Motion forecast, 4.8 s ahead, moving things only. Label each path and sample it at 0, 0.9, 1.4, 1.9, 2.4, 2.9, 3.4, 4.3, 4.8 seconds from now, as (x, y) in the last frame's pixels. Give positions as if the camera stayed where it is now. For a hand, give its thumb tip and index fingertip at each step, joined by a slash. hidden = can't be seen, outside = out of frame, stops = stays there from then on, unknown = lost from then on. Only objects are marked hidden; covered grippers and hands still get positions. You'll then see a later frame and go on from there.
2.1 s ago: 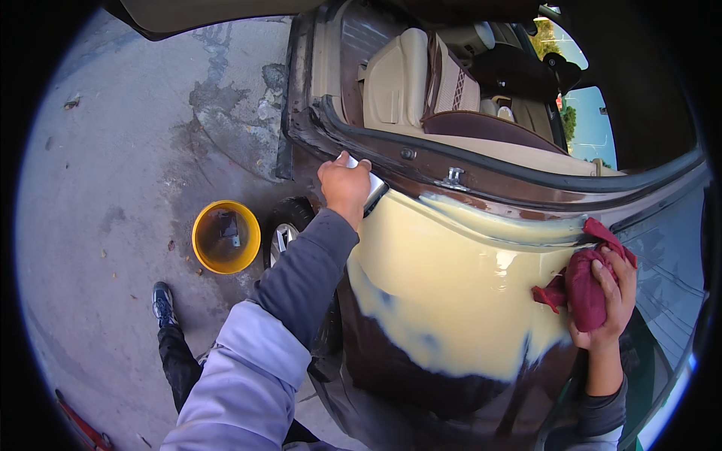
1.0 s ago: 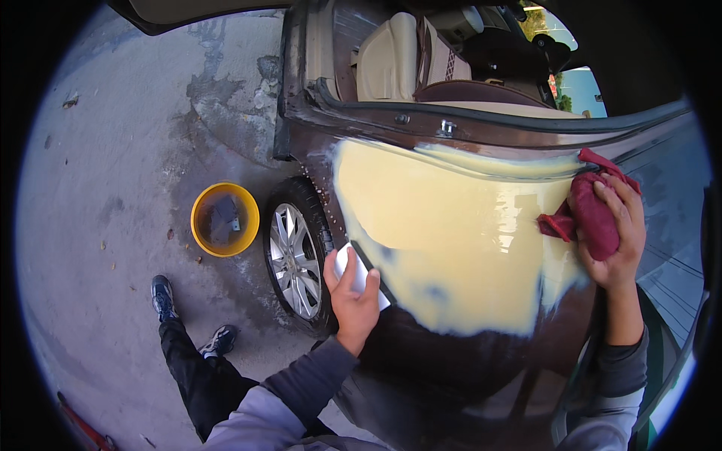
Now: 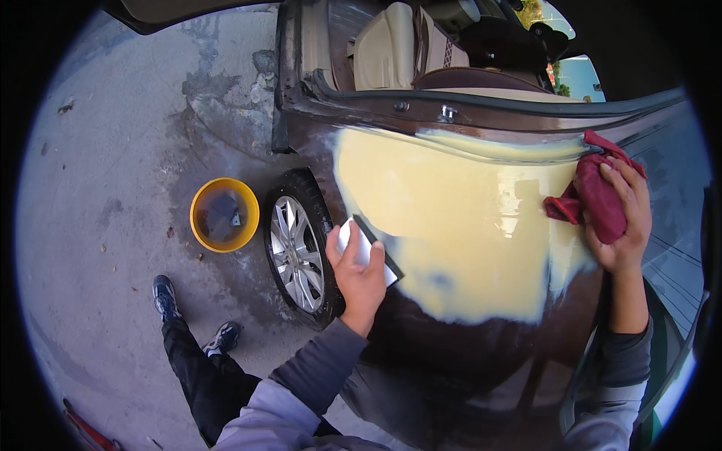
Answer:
white and black sanding block: (369, 251) (343, 170) (333, 135) (271, 170) (282, 134) (359, 163) (364, 152) (378, 157) (346, 132)
red cloth: (598, 193) (597, 209) (595, 215) (550, 164) (532, 154) (574, 206) (577, 192) (565, 169) (567, 170)
left hand: (375, 232)/(355, 211) (346, 148)/(329, 140) (333, 117)/(319, 113) (266, 134)/(286, 148) (299, 109)/(290, 119) (354, 183)/(365, 145) (367, 162)/(363, 138) (372, 163)/(373, 144) (358, 156)/(360, 138)
right hand: (594, 213)/(607, 166) (590, 242)/(605, 185) (584, 251)/(599, 193) (538, 190)/(553, 154) (517, 177)/(537, 138) (556, 227)/(574, 186) (562, 208)/(576, 171) (552, 174)/(568, 156) (558, 178)/(571, 161)

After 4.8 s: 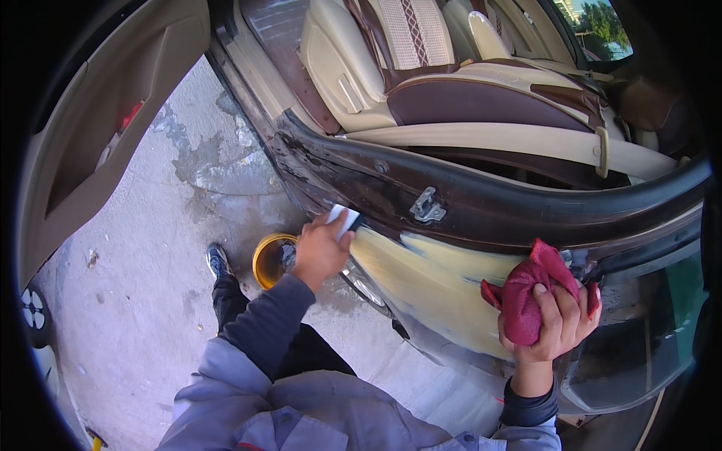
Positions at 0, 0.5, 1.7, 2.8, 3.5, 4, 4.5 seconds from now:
white and black sanding block: (343, 222) (363, 241) (371, 254) (308, 266) (248, 226) (273, 272) (252, 254)
red cloth: (531, 295) (533, 295) (533, 294) (526, 294) (288, 276) (288, 252) (288, 252)
left hand: (362, 243)/(357, 218) (361, 249)/(359, 223) (372, 265)/(369, 236) (300, 243)/(311, 243) (262, 212)/(267, 220) (281, 264)/(283, 266) (258, 248)/(259, 247)
right hand: (519, 305)/(539, 285) (517, 308)/(542, 286) (519, 305)/(547, 282) (512, 297)/(538, 279) (293, 285)/(299, 283) (285, 285)/(278, 282) (265, 275)/(271, 277)

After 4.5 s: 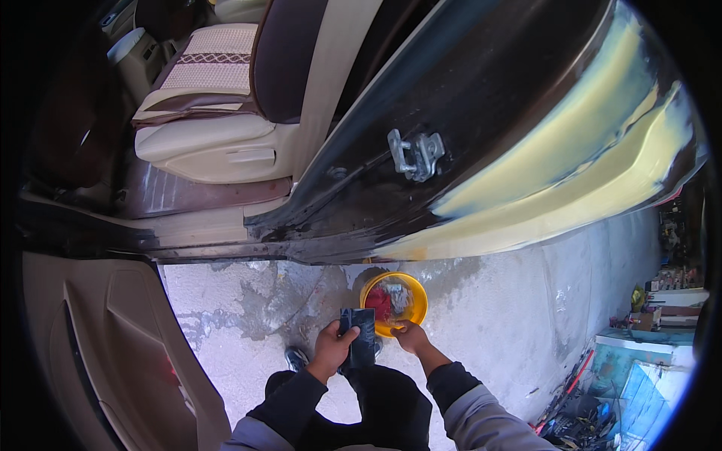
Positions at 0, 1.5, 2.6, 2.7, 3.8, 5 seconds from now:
white and black sanding block: (358, 338) (354, 298) (340, 301) (340, 301) (335, 304) (331, 308)
red cloth: (378, 302) (587, 48) (396, 196) (389, 198) (308, 224) (304, 245)
left hand: (356, 330)/(357, 326) (346, 294)/(347, 288) (334, 298)/(334, 294) (334, 298)/(334, 294) (330, 302)/(330, 297) (326, 307)/(324, 299)

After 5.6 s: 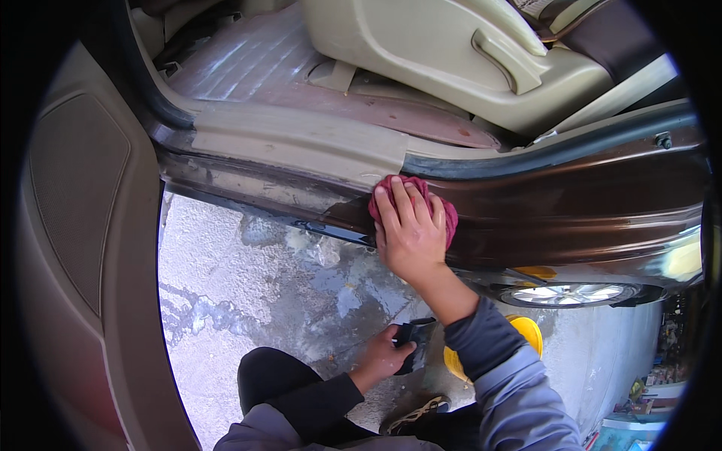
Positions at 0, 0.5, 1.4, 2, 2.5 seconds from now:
white and black sanding block: (413, 344) (399, 347) (485, 369) (481, 366) (477, 363)
red cloth: (413, 210) (364, 208) (528, 369) (518, 368) (511, 367)
left hand: (413, 345)/(406, 335) (408, 347)/(400, 336) (489, 366)/(480, 352) (469, 351)/(470, 345) (482, 335)/(483, 330)
right hand: (387, 229)/(384, 194) (346, 229)/(337, 203) (539, 361)/(546, 351) (467, 364)/(468, 355) (514, 362)/(509, 356)

